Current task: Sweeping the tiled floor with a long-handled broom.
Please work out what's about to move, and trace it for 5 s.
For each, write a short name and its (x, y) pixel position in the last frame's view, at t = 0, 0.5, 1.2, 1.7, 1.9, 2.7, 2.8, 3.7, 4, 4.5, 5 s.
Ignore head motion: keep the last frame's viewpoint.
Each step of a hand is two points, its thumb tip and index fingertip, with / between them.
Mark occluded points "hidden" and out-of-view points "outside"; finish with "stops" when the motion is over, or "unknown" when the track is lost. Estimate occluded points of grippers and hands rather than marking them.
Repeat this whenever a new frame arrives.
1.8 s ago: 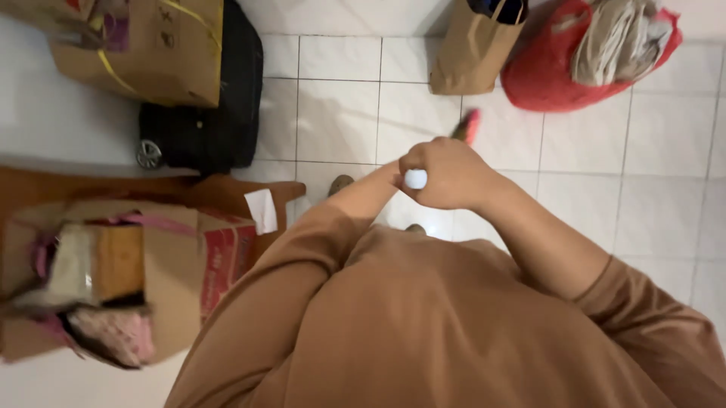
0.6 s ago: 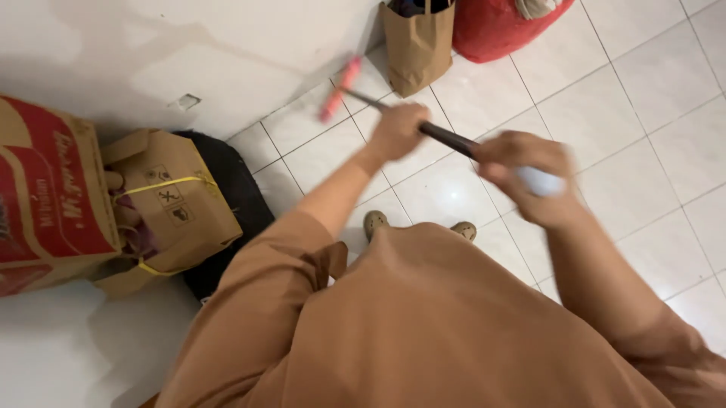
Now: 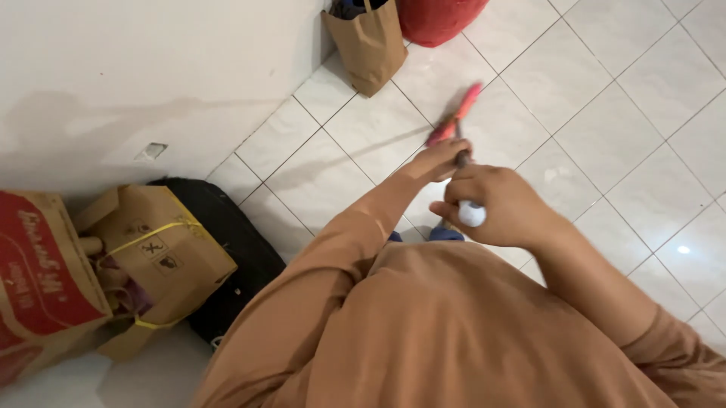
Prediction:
long-handled broom with pink head: (462, 156) (343, 204) (632, 260) (438, 305) (472, 309) (552, 398) (559, 382) outside (527, 259) (621, 176) (502, 169)
left hand: (472, 163)/(469, 157) (352, 202)/(342, 192) (609, 237)/(600, 227) (430, 290)/(416, 277) (461, 287)/(451, 273) (536, 359)/(525, 354) (530, 350)/(521, 338) (679, 290)/(684, 279) (493, 245)/(487, 231) (588, 175)/(586, 170) (474, 170)/(464, 157)
right hand: (445, 210)/(462, 207) (410, 226)/(413, 226) outside (521, 352)/(523, 350) (566, 371)/(574, 371) outside outside outside (671, 315)/(673, 310) (630, 268)/(624, 256) (631, 182)/(640, 173)

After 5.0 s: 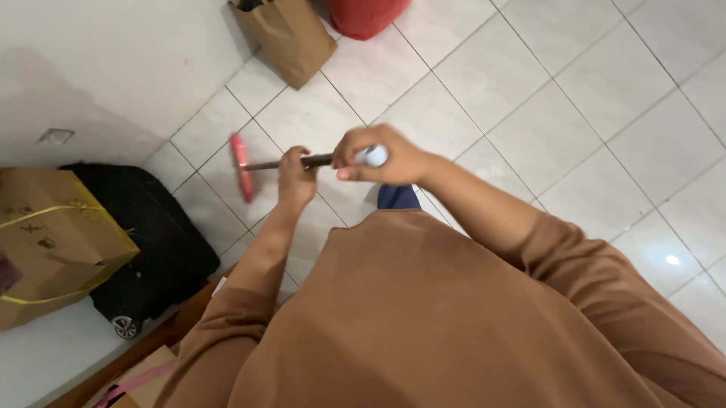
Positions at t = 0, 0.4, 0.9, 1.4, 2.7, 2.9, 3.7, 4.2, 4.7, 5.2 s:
long-handled broom with pink head: (304, 162) (395, 55) outside outside (492, 2) stops
brown paper bag: (287, 37) (287, 37) (287, 37) (287, 37) (287, 37) (288, 36) (260, 34) (249, 127) (200, 171) (155, 142)
left hand: (318, 164)/(306, 150) (403, 78)/(400, 69) (407, 18)/outside outside outside outside (236, 18)/(233, 15) (164, 128)/(161, 125) (155, 201)/(162, 199) (123, 173)/(108, 155)
right hand: (341, 178)/(356, 169) (447, 13)/(447, 23) outside outside outside outside (283, 5)/outside (224, 44)/(233, 56) (138, 132)/(155, 133) (121, 144)/(116, 133)

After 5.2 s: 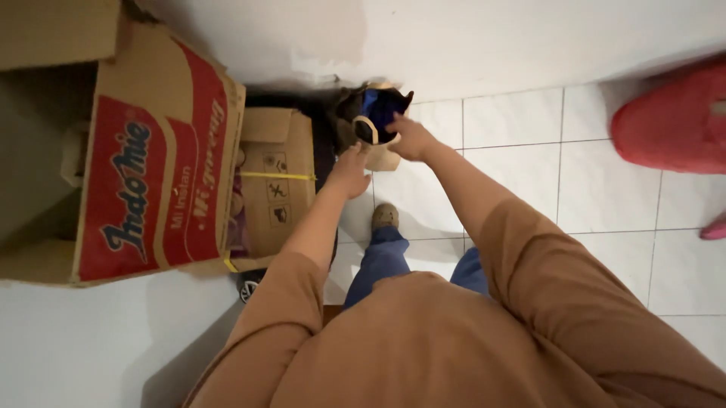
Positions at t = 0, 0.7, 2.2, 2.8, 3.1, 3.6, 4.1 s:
red bag stuffed with beige cloth: (674, 119) (674, 119) (702, 90) (715, 139) (659, 171) (581, 169) (540, 185)
left hand: (370, 177)/(367, 147) (555, 185)/(555, 176) (719, 76)/(686, 83) outside (641, 146)/(647, 152) (540, 193)/(546, 204) (483, 178)/(484, 189)
right hand: (389, 149)/(387, 128) (703, 249)/(689, 237) outside outside outside (673, 143)/(667, 151) (613, 147)/(609, 153)

